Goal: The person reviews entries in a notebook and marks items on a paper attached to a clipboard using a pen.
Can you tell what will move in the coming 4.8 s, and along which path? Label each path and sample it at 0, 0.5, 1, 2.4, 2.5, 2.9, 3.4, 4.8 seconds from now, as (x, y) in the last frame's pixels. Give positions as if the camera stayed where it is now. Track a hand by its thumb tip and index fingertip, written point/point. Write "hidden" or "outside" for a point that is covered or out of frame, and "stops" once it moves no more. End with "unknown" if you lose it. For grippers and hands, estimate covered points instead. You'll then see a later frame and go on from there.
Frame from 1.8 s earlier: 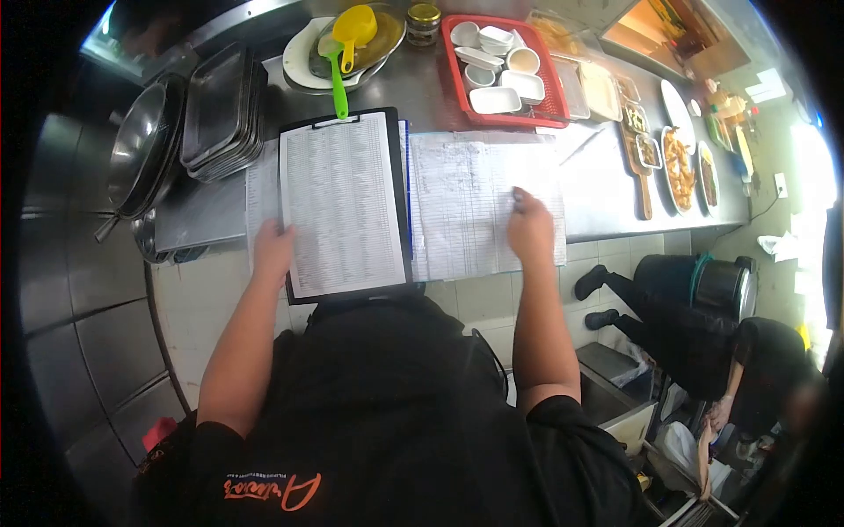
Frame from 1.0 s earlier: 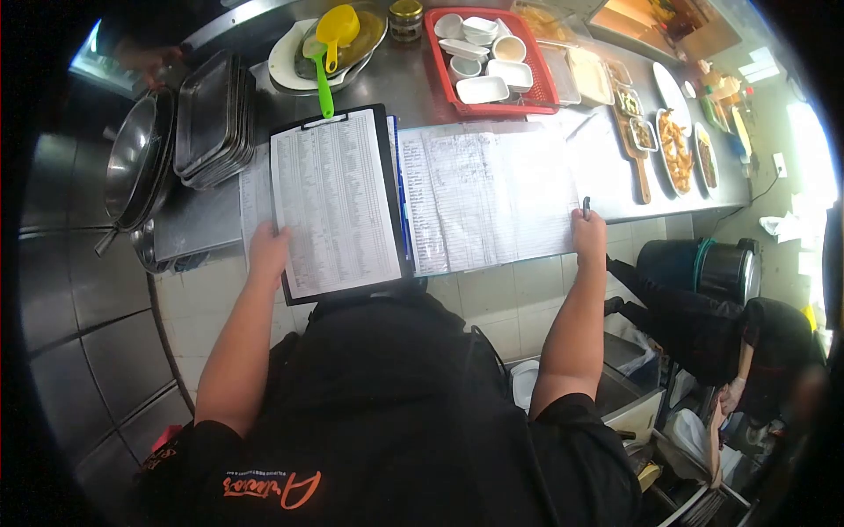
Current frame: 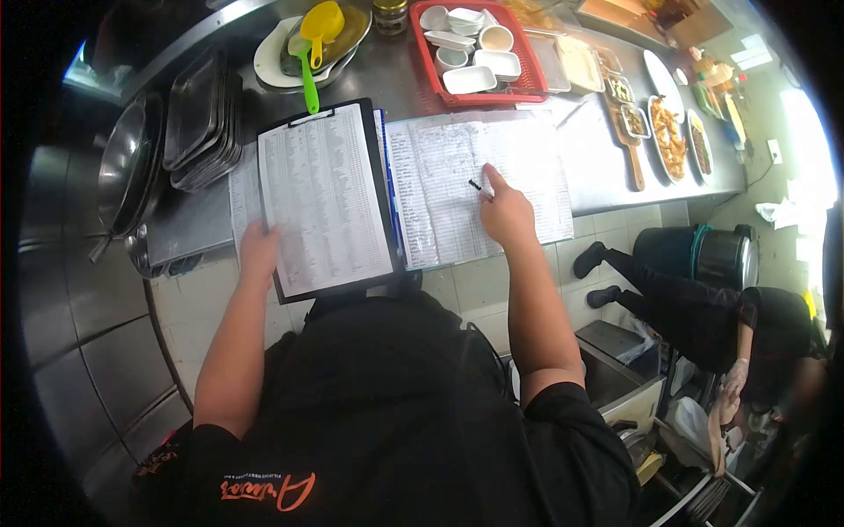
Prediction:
black clipboard with printed checklist: (328, 200) (343, 198) (359, 192) (356, 169) stops
black pen: (483, 190) (494, 184) (441, 192) (404, 216) (402, 221) (397, 228) (397, 234) (460, 210)
left hand: (277, 227)/(271, 222) (291, 226)/(284, 224) (309, 232)/(285, 216) (325, 284)/(318, 250) (324, 283)/(316, 251) (326, 276)/(317, 251) (348, 243)/(338, 204) (344, 245)/(335, 203)
right hand: (485, 197)/(489, 168) (471, 180)/(479, 166) (419, 172)/(404, 188) (375, 213)/(377, 198) (376, 216)/(377, 200) (378, 222)/(374, 202) (378, 225)/(374, 204) (440, 193)/(444, 181)

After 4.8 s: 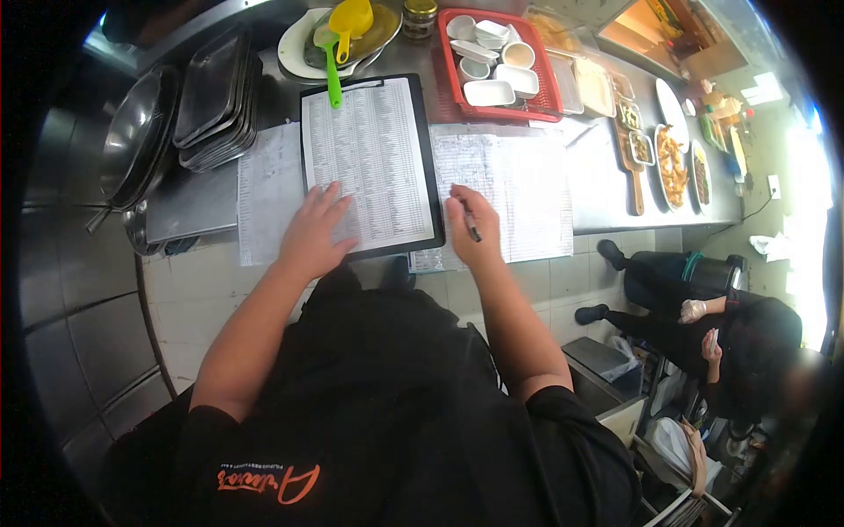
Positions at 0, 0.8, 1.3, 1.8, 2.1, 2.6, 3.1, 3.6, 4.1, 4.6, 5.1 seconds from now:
black pen: (468, 219) (577, 213) (587, 211) (585, 209) (539, 194) (437, 185) (425, 181) (423, 184) (417, 186) stops
left hand: (351, 242)/(345, 199) (345, 243)/(343, 199) (344, 245)/(343, 199) (345, 244)/(343, 200) (347, 244)/(344, 201) (348, 237)/(341, 199) (369, 247)/(372, 208) (371, 250)/(379, 209) (369, 250)/(381, 207) (363, 242)/(380, 208) (364, 242)/(380, 207)
right hand: (451, 201)/(455, 189) (564, 204)/(581, 207) (574, 203)/(589, 205) (574, 195)/(588, 194) (527, 168)/(521, 161) (395, 173)/(400, 174) (388, 176)/(404, 182) stops

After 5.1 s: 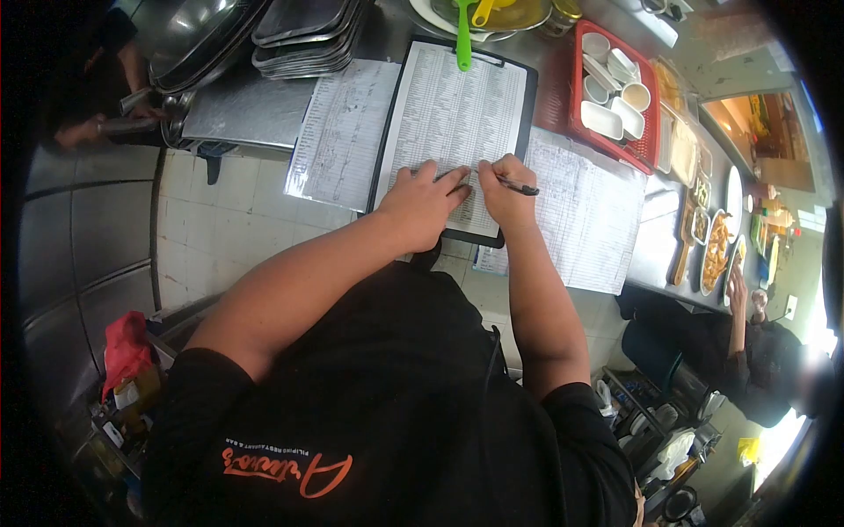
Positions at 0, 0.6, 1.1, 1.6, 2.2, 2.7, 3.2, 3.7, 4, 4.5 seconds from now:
black pen: (506, 183) (517, 186) (513, 184) (511, 185) (514, 186) (514, 187) (516, 188) (538, 191) (525, 188) (522, 188)
right hand: (481, 164)/(494, 177) (489, 166)/(500, 181) (487, 165)/(499, 180) (486, 165)/(496, 180) (489, 165)/(501, 180) (489, 165)/(500, 181) (490, 165)/(501, 181) (509, 168)/(516, 183) (498, 167)/(507, 182) (493, 167)/(504, 181)

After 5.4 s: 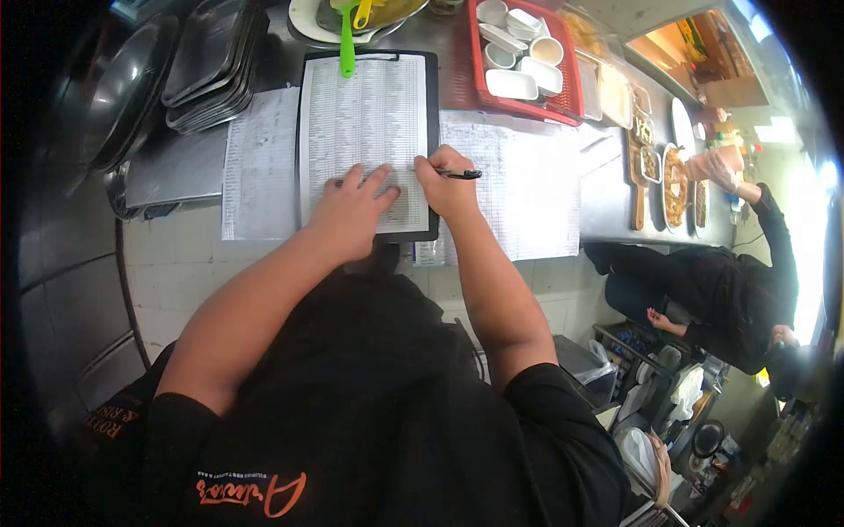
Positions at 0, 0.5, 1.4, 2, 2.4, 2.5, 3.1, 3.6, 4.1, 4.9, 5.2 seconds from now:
black pen: (450, 173) (452, 172) (452, 172) (449, 173) (451, 176) (450, 176) (523, 439) hidden hidden (458, 197) (456, 196)
left hand: (365, 231)/(391, 191) (365, 231)/(392, 190) (362, 227)/(391, 191) (363, 230)/(390, 190) (362, 229)/(391, 190) (362, 228)/(392, 190) (362, 226)/(395, 190) (366, 228)/(393, 189) (362, 223)/(395, 189) (347, 242)/(357, 208) (333, 258)/(338, 226)
right hand: (417, 161)/(429, 173) (419, 160)/(430, 172) (418, 160)/(429, 172) (415, 161)/(428, 174) (416, 162)/(430, 173) (417, 162)/(430, 174) (488, 441)/(469, 419) (518, 514)/(501, 507) (506, 525)/(484, 522) (427, 172)/(417, 178) (425, 176)/(418, 182)

